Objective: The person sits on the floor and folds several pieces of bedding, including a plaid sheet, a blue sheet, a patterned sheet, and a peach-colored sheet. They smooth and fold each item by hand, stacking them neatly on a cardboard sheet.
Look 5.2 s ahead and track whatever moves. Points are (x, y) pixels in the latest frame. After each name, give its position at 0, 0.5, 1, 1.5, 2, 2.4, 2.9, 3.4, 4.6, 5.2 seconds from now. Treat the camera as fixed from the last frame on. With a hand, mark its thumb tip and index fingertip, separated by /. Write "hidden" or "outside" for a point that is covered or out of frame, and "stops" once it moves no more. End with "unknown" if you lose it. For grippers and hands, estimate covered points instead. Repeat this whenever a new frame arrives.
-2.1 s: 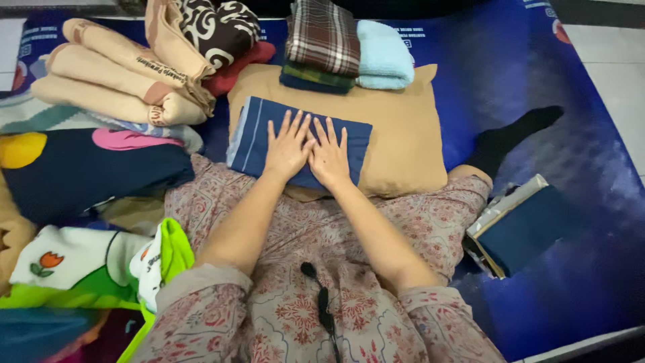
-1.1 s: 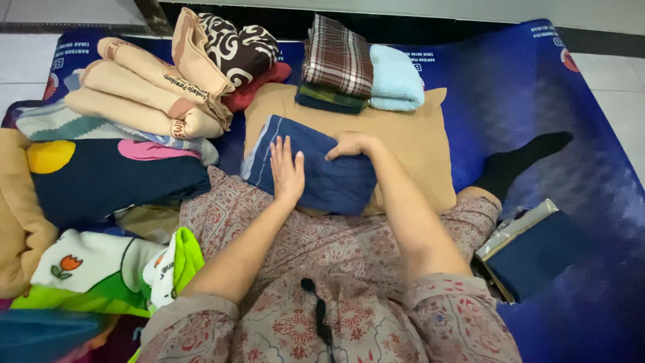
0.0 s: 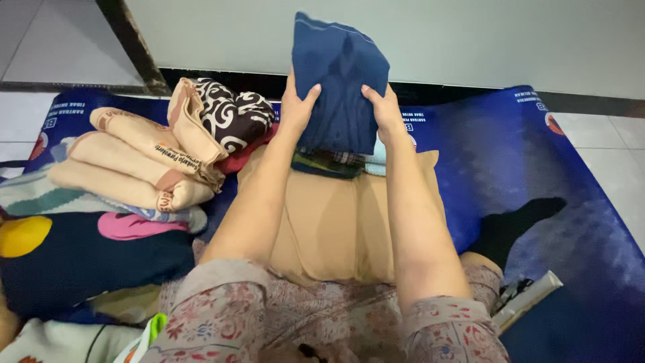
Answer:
folded blue sheet: (340, 86) (332, 116) (332, 116) (331, 105) stops
navy flamingo-patterned sheet: (96, 252) (96, 252) (96, 252) (96, 252) (65, 253) (115, 238) (315, 210) (322, 236) (348, 227) (356, 218)
left hand: (318, 89)/(291, 66) (313, 121)/(309, 105) (312, 127)/(306, 114) (268, 158)/(259, 139) (160, 226)/(135, 210) (170, 226)/(146, 190) (264, 185)/(256, 160) (330, 245)/(321, 241) (273, 169)/(263, 154) (315, 218)/(314, 190)
right hand: (364, 91)/(368, 79) (359, 128)/(353, 115) (356, 137)/(353, 122) (286, 153)/(293, 134) (170, 257)/(153, 218) (195, 197)/(186, 184) (367, 185)/(369, 189) (359, 202)/(368, 196) (422, 230)/(420, 214) (352, 257)/(353, 215)

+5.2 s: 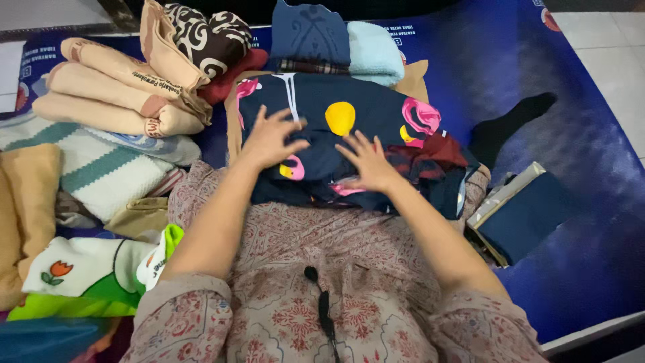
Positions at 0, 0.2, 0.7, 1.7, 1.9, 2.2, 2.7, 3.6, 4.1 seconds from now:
navy flamingo-patterned sheet: (343, 141) (344, 142) (342, 143) (342, 146) (343, 143) (350, 142) (352, 141) (351, 147) (355, 148)
left hand: (303, 148)/(298, 120) (287, 194)/(303, 152) (254, 123)/(239, 107) (251, 125)/(245, 121) (237, 119)/(256, 118) (271, 138)/(269, 131) (274, 124)/(279, 131) (273, 133)/(276, 137) (273, 130)/(227, 104)
right hand: (344, 186)/(342, 144) (360, 188)/(354, 152) (357, 183)/(362, 139) (294, 172)/(308, 127) (275, 164)/(285, 119) (313, 97)/(306, 84) (275, 165)/(273, 125) (417, 133)/(411, 125) (446, 128)/(459, 126)

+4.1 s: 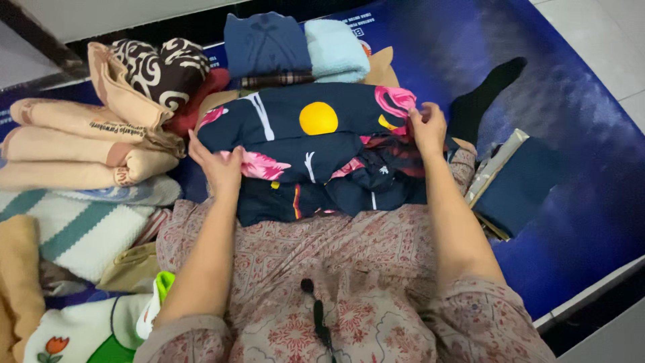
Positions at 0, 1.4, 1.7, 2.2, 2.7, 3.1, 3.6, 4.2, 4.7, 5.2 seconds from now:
left hand: (239, 147)/(187, 130) (359, 154)/(366, 130) (360, 152)/(378, 135) (337, 154)/(346, 134) (335, 192)/(348, 162) (295, 177)/(313, 155) (287, 160)/(294, 144) (268, 165)/(277, 145) (276, 175)/(286, 149) (285, 196)/(289, 170)
right hand: (411, 111)/(423, 107) (402, 148)/(400, 125) (418, 133)/(410, 115) (372, 185)/(369, 165) (355, 175)/(359, 157) (406, 145)/(397, 124) (355, 163)/(357, 132) (325, 161)/(323, 136) (311, 186)/(300, 154) (316, 190)/(303, 168)

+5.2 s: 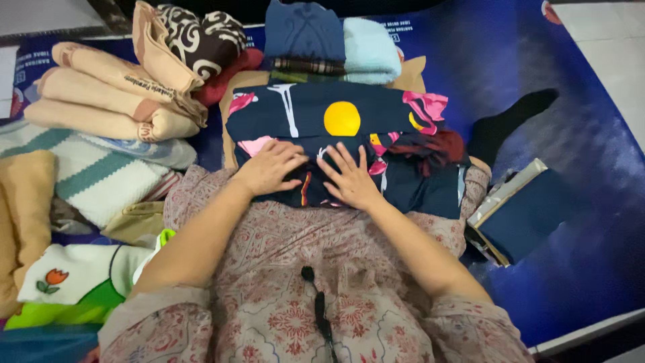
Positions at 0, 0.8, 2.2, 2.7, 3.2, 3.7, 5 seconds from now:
navy flamingo-patterned sheet: (343, 144) (341, 141) (339, 118) (344, 121) (353, 124) (350, 119) (359, 121)
left hand: (295, 185)/(304, 159) (240, 170)/(257, 161) (251, 106)/(229, 85) (351, 146)/(349, 117) (350, 124)/(345, 121) (349, 112)/(340, 115) (362, 116)/(356, 108)
right hand: (327, 184)/(318, 160) (358, 186)/(345, 164) (394, 108)/(400, 110) (434, 151)/(462, 136) (490, 157)/(485, 152) (498, 95)/(490, 113) (391, 122)/(409, 106)

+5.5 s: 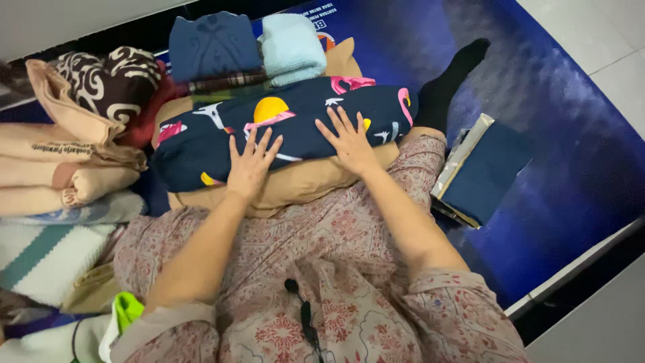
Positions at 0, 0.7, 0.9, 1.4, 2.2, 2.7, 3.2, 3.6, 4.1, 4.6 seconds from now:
navy flamingo-patterned sheet: (284, 131) (282, 150) (280, 145) (288, 141) (284, 147) (287, 145) (274, 140) (267, 137) (203, 129) (195, 142)
left hand: (262, 160)/(280, 135) (248, 162)/(240, 151) (240, 152)/(231, 149) (247, 139)/(233, 137) (289, 144)/(285, 118) (261, 144)/(249, 118) (306, 119)/(296, 96) (292, 125)/(284, 104) (253, 133)/(247, 118) (178, 174)/(173, 162)
right hand: (332, 150)/(315, 120) (310, 154)/(315, 129) (309, 139)/(327, 132) (304, 122)/(320, 96) (294, 164)/(296, 129) (325, 145)/(336, 114) (365, 157)/(375, 166) (335, 143)/(346, 131) (211, 166)/(182, 132) (209, 185)/(178, 167)

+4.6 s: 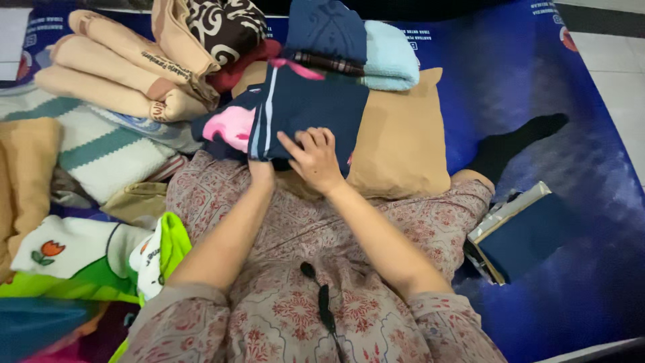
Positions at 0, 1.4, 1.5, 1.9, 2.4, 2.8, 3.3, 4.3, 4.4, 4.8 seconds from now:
navy flamingo-patterned sheet: (292, 116) (297, 125) (299, 126) (338, 137) (342, 147) (367, 114) (417, 31) (404, 41) stops
peach sheet with lettering: (129, 71) (129, 71) (129, 71) (129, 71) (129, 71) (129, 71) (129, 71) (129, 71) (129, 71) (143, 71)
left hand: (260, 137)/(258, 124) (287, 123)/(278, 108) (288, 125)/(278, 109) (325, 157)/(283, 155) (328, 164)/(307, 153) (343, 129)/(328, 108) (395, 20)/outside (334, 73)/(327, 43) (295, 86)/(285, 54) (173, 119)/(163, 105)
right hand: (291, 159)/(279, 133) (339, 127)/(338, 128) (340, 132)/(343, 126) (375, 168)/(380, 161) (386, 155)/(389, 138) (402, 143)/(407, 121) (440, 61)/(435, 60) (355, 59)/(377, 32) (313, 67)/(329, 38) (198, 124)/(182, 102)

